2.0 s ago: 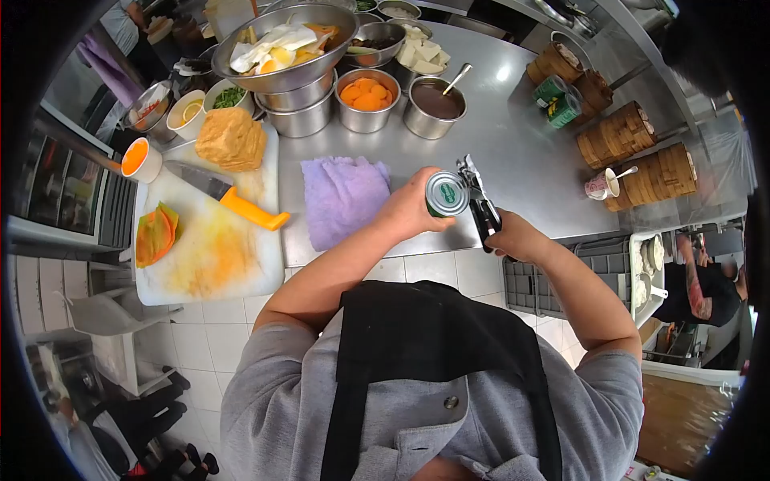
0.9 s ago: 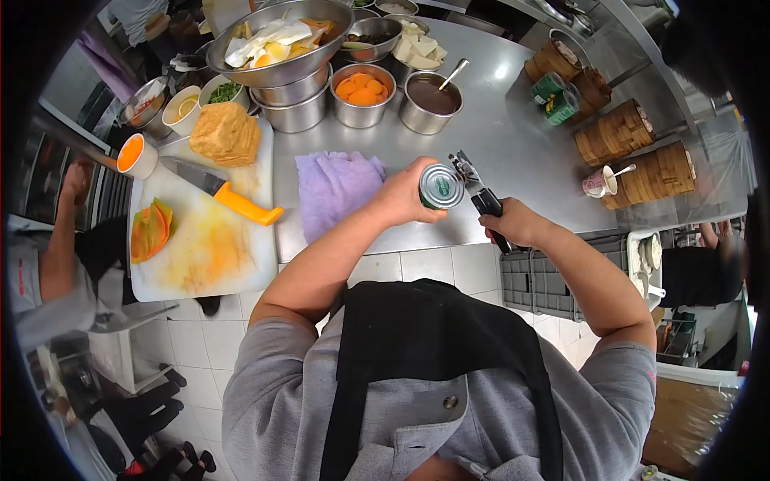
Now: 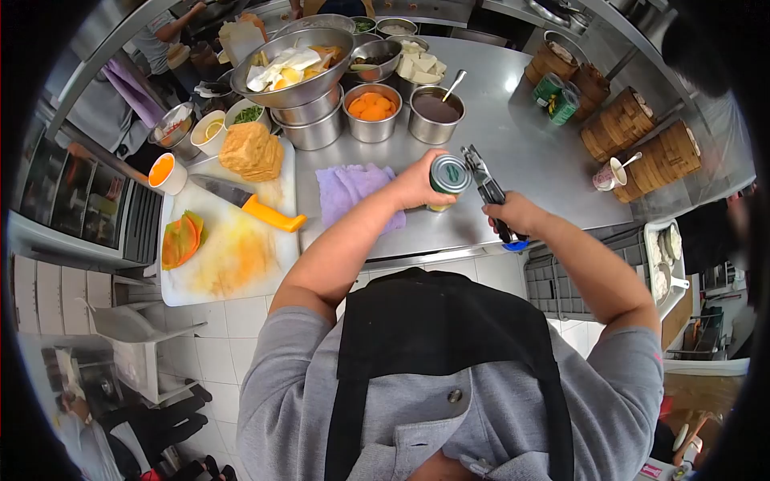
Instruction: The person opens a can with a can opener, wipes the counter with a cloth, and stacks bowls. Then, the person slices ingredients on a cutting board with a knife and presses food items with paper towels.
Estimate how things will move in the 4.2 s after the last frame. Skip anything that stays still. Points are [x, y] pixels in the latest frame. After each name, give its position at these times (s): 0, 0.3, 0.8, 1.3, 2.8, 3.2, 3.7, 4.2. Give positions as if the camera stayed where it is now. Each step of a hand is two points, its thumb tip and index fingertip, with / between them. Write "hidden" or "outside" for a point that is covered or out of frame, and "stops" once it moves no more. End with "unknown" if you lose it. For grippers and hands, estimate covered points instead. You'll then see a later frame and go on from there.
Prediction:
green can of corn: [448, 179] [448, 181] [445, 177] [436, 172] [413, 168] [420, 176] [428, 179] [426, 177]
black-handled can opener: [488, 190] [486, 190] [481, 189] [459, 198] [426, 196] [433, 209] stops
round metal can lid: [450, 173] [450, 175] [448, 171] [437, 161] [415, 164] [424, 173] stops
left hand: [454, 198]/[450, 154] [453, 203]/[447, 158] [454, 203]/[447, 157] [473, 222]/[463, 215] [413, 232]/[416, 220] [412, 239]/[413, 229] [428, 239]/[428, 231] [426, 241]/[430, 230]
right hand: [482, 206]/[491, 216] [479, 210]/[492, 223] [472, 208]/[481, 209] [480, 201]/[490, 191] [454, 183]/[456, 192] [454, 190]/[447, 204] [450, 200]/[466, 193] [471, 190]/[473, 205]

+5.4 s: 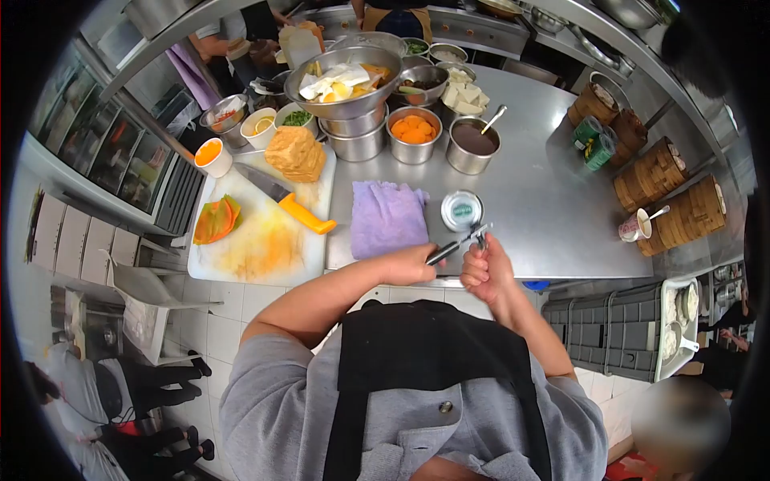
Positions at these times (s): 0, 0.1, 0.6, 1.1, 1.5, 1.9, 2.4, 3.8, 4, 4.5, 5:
green can of corn: [461, 212] [459, 209] [467, 212] [470, 208] [468, 206] [461, 201] [482, 199] [499, 186] [500, 190] [500, 188] [496, 184]
black-handled can opener: [455, 247] [459, 240] [457, 246] [462, 242] [470, 232] [459, 226] [477, 230] [503, 211] [504, 215] [500, 214] [493, 213]
round metal can lid: [462, 210] [460, 205] [467, 211] [471, 206] [472, 200] [464, 195] [485, 195] [503, 181] stops
left hand: [430, 272]/[442, 258] [438, 271]/[445, 260] [434, 270]/[445, 257] [440, 265]/[451, 256] [448, 258]/[455, 251] [434, 249]/[446, 245] [458, 252]/[465, 244] [495, 237]/[497, 231] [494, 242]/[494, 236] [492, 237]/[496, 231] [478, 233]/[484, 224]
right hand: [499, 221]/[484, 246] [497, 230]/[489, 251] [495, 229]/[477, 252] [498, 224]/[483, 247] [484, 229]/[499, 232] [492, 222]/[488, 242] [509, 219]/[490, 237] [525, 214]/[535, 213] [520, 206]/[529, 214] [528, 205]/[521, 227] [524, 203]/[513, 225]

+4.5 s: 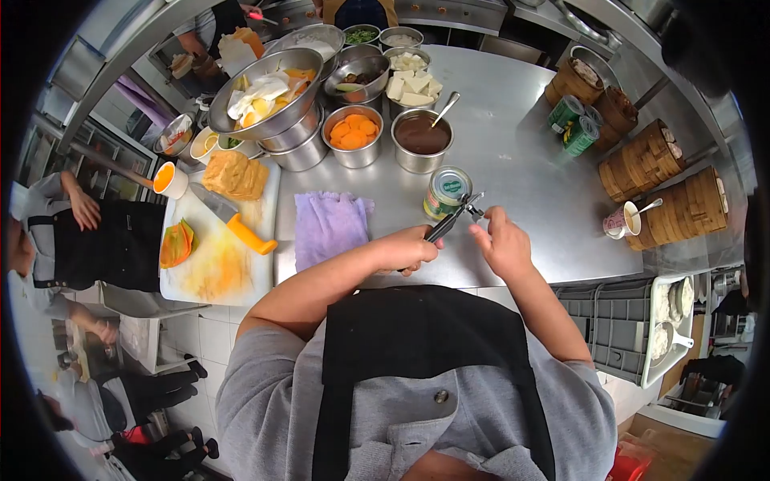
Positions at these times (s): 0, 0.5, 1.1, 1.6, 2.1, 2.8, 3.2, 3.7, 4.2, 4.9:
green can of corn: [448, 192] [443, 188] [437, 183] [433, 186] [433, 186] [433, 186] [433, 186] [440, 181] [439, 177] [221, 262]
black-handled can opener: [450, 221] [442, 221] [432, 213] [437, 209] [380, 227] [352, 233] [350, 240] [353, 228] stops
round metal can lid: [451, 186] [447, 183] [440, 177] [438, 176] [438, 176] [434, 171] [434, 170] [454, 160] [490, 158] [277, 85]
left hand: [431, 255]/[441, 245] [419, 249]/[431, 235] [415, 239]/[429, 230] [412, 228]/[428, 215] [360, 261]/[374, 242] [346, 248]/[343, 224] [349, 241]/[337, 205] [454, 202]/[423, 164] [451, 196]/[423, 159] [262, 277]/[226, 232]
right hand: [482, 210]/[478, 233] [476, 209]/[466, 233] [476, 194]/[458, 219] [468, 219]/[475, 216] [451, 194]/[472, 160] [433, 184]/[445, 169] [442, 167]/[441, 164] [466, 163]/[469, 160] [503, 162]/[500, 161] [276, 64]/[283, 58]

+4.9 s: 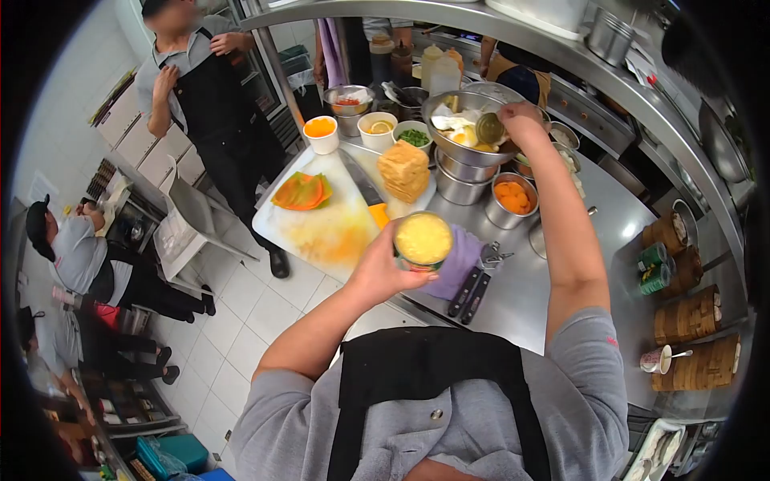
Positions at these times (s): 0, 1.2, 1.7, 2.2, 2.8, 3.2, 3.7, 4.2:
green can of corn: [422, 242] [349, 155] [421, 152] [345, 134] [256, 128] [222, 111] [227, 63] hidden
black-handled can opener: [476, 283] [476, 283] [476, 283] [503, 278] [530, 245] hidden hidden hidden
left hand: [435, 274]/[413, 218] [341, 163]/[332, 142] [410, 169]/[397, 134] [364, 153]/[340, 121] [277, 141]/[273, 123] [236, 123]/[212, 119] [322, 200]/[317, 184] unknown
right hand: [500, 111]/[503, 109] [543, 286]/[542, 282] [452, 276]/[451, 264] [500, 301]/[518, 272] [515, 279]/[534, 252] unknown

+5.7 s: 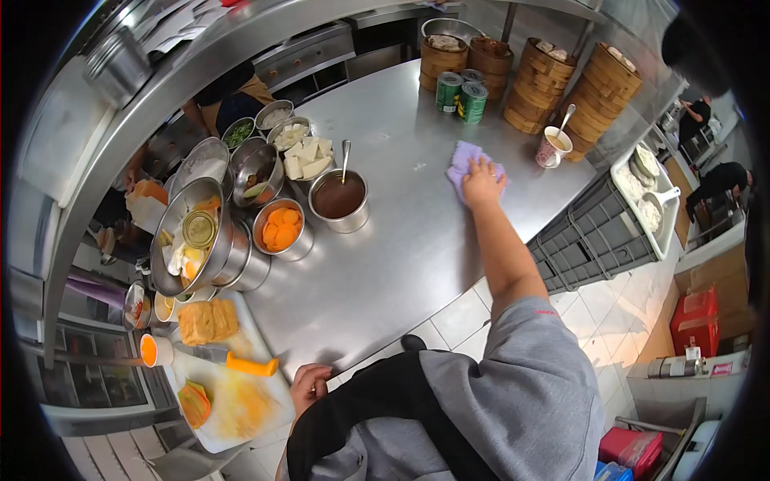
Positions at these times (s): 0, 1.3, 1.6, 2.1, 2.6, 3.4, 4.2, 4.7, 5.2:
purple cloth: [473, 171] [293, 315] [300, 316] stops
left hand: [318, 373]/[326, 366] [319, 429]/[328, 426] [320, 418]/[328, 419] [417, 335]/[417, 327] [391, 294]/[380, 291] [377, 321]/[366, 315] [379, 327]/[367, 319] [383, 329]/[370, 318] [414, 360]/[406, 343]
right hand: [468, 174]/[471, 157] [288, 329]/[277, 310] [326, 385]/[328, 376] [455, 316]/[455, 314] [433, 247]/[431, 233] [419, 251]/[418, 240] [422, 256]/[420, 244] [425, 261]/[423, 250] [469, 314]/[467, 311]

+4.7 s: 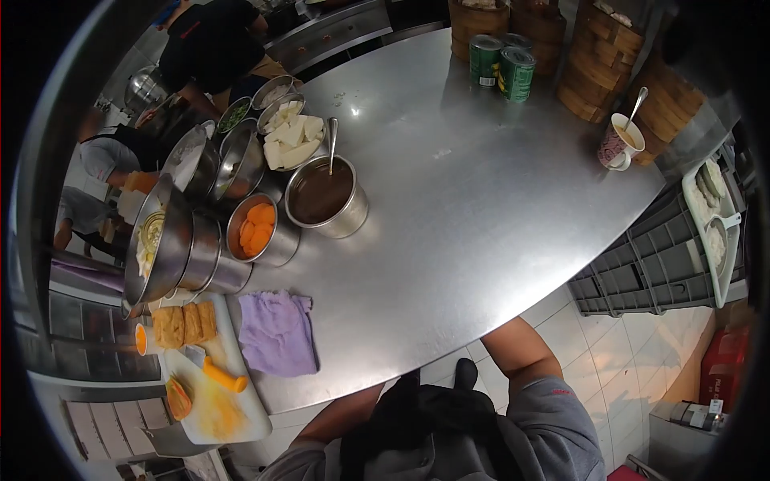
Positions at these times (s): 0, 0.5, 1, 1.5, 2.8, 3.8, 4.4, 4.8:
white plate: hidden [442, 390] [462, 325] [431, 252] stops
white bowl: hidden [494, 331] [604, 357] [566, 211] [533, 181] stops
left hand: [383, 351]/[371, 336] [408, 399]/[403, 377] [414, 358]/[396, 329] [397, 280]/[372, 256] unknown
right hand: [444, 276]/[443, 261] [486, 356]/[484, 352] [580, 402]/[583, 399] [566, 263]/[565, 250] [529, 233]/[537, 200] [537, 235]/[537, 203] stops

